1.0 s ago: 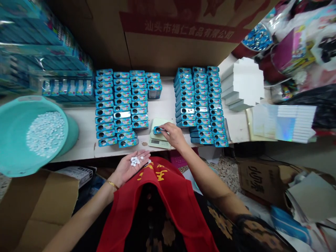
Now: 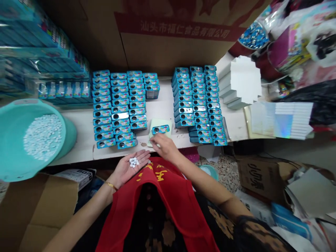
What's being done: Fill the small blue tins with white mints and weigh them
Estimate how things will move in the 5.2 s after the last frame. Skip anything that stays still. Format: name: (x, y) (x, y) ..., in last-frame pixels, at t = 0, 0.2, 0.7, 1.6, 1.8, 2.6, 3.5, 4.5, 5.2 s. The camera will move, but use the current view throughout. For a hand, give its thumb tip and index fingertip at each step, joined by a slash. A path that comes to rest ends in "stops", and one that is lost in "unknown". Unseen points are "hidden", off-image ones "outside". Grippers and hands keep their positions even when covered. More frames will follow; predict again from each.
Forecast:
small blue tin: (161, 130) (161, 130) (160, 130) (152, 94) stops
small blue tin: (187, 122) (187, 122) (187, 122) (184, 122) (185, 122) (162, 131) stops
handful of white mints: (134, 162) (133, 163) (126, 161) (123, 161) (129, 160) (132, 163) (137, 157) (137, 151) (130, 161)
left hand: (137, 154)/(144, 149) (136, 154)/(143, 149) (128, 153)/(133, 147) (124, 153)/(128, 148) (132, 152)/(135, 148) (134, 156)/(137, 153) (138, 147)/(141, 147) (139, 141)/(145, 138) (131, 157)/(134, 152)
right hand: (151, 143)/(148, 143) (161, 130)/(158, 126) (165, 135)/(163, 122) (183, 124)/(181, 120) (184, 126)/(183, 124) (152, 153)/(150, 150) (142, 158)/(136, 152) (159, 131)/(156, 132) (178, 134)/(175, 131)

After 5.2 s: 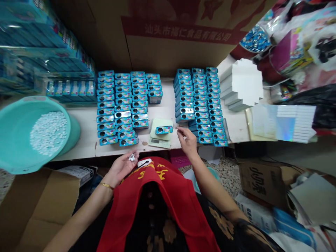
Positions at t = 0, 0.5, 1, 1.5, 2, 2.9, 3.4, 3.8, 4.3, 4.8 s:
small blue tin: (164, 130) (163, 130) (155, 100) stops
small blue tin: (187, 117) (187, 117) (187, 117) (182, 119) (163, 130) stops
handful of white mints: (132, 157) (133, 157) (126, 157) (131, 156) (131, 158) (131, 158) (132, 158) (134, 157) (136, 160) (142, 152)
left hand: (132, 154)/(135, 149) (132, 154)/(135, 148) (126, 154)/(128, 147) (131, 153)/(134, 147) (131, 155)/(134, 149) (131, 154)/(133, 148) (132, 154)/(135, 149) (134, 153)/(138, 148) (136, 152)/(139, 150) (142, 145)/(145, 144)
right hand: (179, 133)/(176, 130) (170, 133)/(165, 125) (164, 104)/(161, 97) (184, 121)/(183, 123) (164, 133)/(163, 131) (172, 130)/(170, 128) (162, 132)/(160, 132) (167, 131)/(165, 130) (138, 160)/(135, 159) (145, 152)/(142, 150)

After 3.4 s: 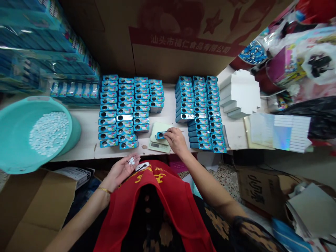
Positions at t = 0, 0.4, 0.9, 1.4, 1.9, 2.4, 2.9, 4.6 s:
handful of white mints: (132, 161) (134, 160) (136, 163) (142, 156) (141, 154) hidden hidden hidden
left hand: (132, 158)/(136, 152) (134, 156)/(138, 152) (136, 155)/(140, 154) (143, 149)/(145, 148) (142, 147)/(148, 144) (137, 153)/(147, 151) (138, 151)/(147, 150) (33, 136)/(34, 134)
right hand: (163, 137)/(161, 136) (167, 135)/(165, 135) (138, 164)/(135, 162) (146, 156)/(143, 154) (163, 135)/(159, 135) (138, 166)/(136, 166) (164, 140)/(160, 140) (166, 164)/(163, 162)

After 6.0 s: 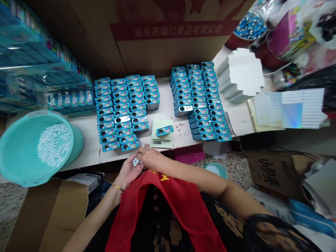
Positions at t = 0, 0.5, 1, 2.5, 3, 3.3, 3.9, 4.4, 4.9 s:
small blue tin: (164, 131) (164, 131) (164, 131) (155, 140) (160, 139) (163, 133) (165, 130) stops
handful of white mints: (136, 162) (144, 151) (133, 158) (145, 144) (147, 144) (143, 145) (126, 156) stops
left hand: (139, 155)/(140, 151) (145, 144)/(148, 142) (134, 151)/(136, 147) (145, 135)/(146, 136) (149, 136)/(151, 137) (144, 138)/(147, 138) (125, 151)/(129, 147) stops
right hand: (142, 160)/(140, 159) (159, 136)/(156, 136) (172, 128)/(168, 128) (163, 145)/(155, 136) (166, 144)/(161, 135) (166, 139)/(165, 130) (182, 128)/(182, 122) (173, 134)/(175, 122) (169, 136)/(169, 123)

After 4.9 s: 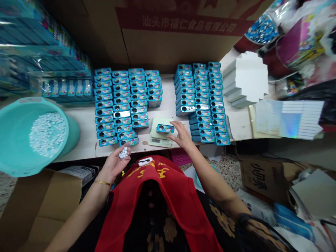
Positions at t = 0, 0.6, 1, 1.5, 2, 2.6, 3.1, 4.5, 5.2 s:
small blue tin: (165, 129) (165, 129) (152, 138) (161, 122) hidden hidden hidden hidden (155, 104)
small blue tin: (188, 109) (188, 109) (188, 109) (188, 109) (188, 109) (181, 114) (163, 130) stops
handful of white mints: (123, 153) (131, 152) (143, 142) (137, 145) (123, 154) (134, 153) (133, 152) (133, 154) (141, 158)
left hand: (125, 148)/(128, 143) (134, 146)/(136, 143) (144, 132)/(145, 134) (139, 136)/(141, 137) (125, 147)/(127, 146) (137, 144)/(138, 145) (135, 145)/(136, 145) (134, 148)/(137, 144) (142, 150)/(145, 149)
right hand: (169, 135)/(170, 122) (168, 133)/(167, 124) (159, 143)/(153, 132) (164, 126)/(164, 117) (168, 110)/(166, 103) (184, 114)/(183, 115) (168, 132)/(166, 128) (168, 132)/(164, 131) (146, 157)/(144, 156)

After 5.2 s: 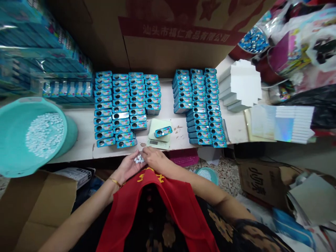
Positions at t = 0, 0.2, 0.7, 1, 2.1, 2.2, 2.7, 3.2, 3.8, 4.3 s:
handful of white mints: (139, 159) (138, 162) (140, 160) (139, 159) (145, 148) (147, 149) (148, 147) (153, 158) (150, 162) (145, 155)
left hand: (140, 151)/(143, 150) (140, 154)/(142, 153) (142, 153)/(147, 152) (141, 152)/(146, 151) (147, 141)/(151, 140) (148, 141)/(152, 141) (149, 140)/(154, 139) (157, 160)/(160, 152) (155, 159)/(158, 154) (148, 148)/(150, 145)
right hand: (144, 158)/(141, 156) (143, 162)/(141, 160) (163, 134)/(160, 132) (162, 133)/(157, 131) (161, 141)/(156, 136) (154, 149)/(148, 144) (159, 139)/(156, 139) (157, 161)/(154, 159) (164, 135)/(162, 135) (166, 129)/(163, 122)

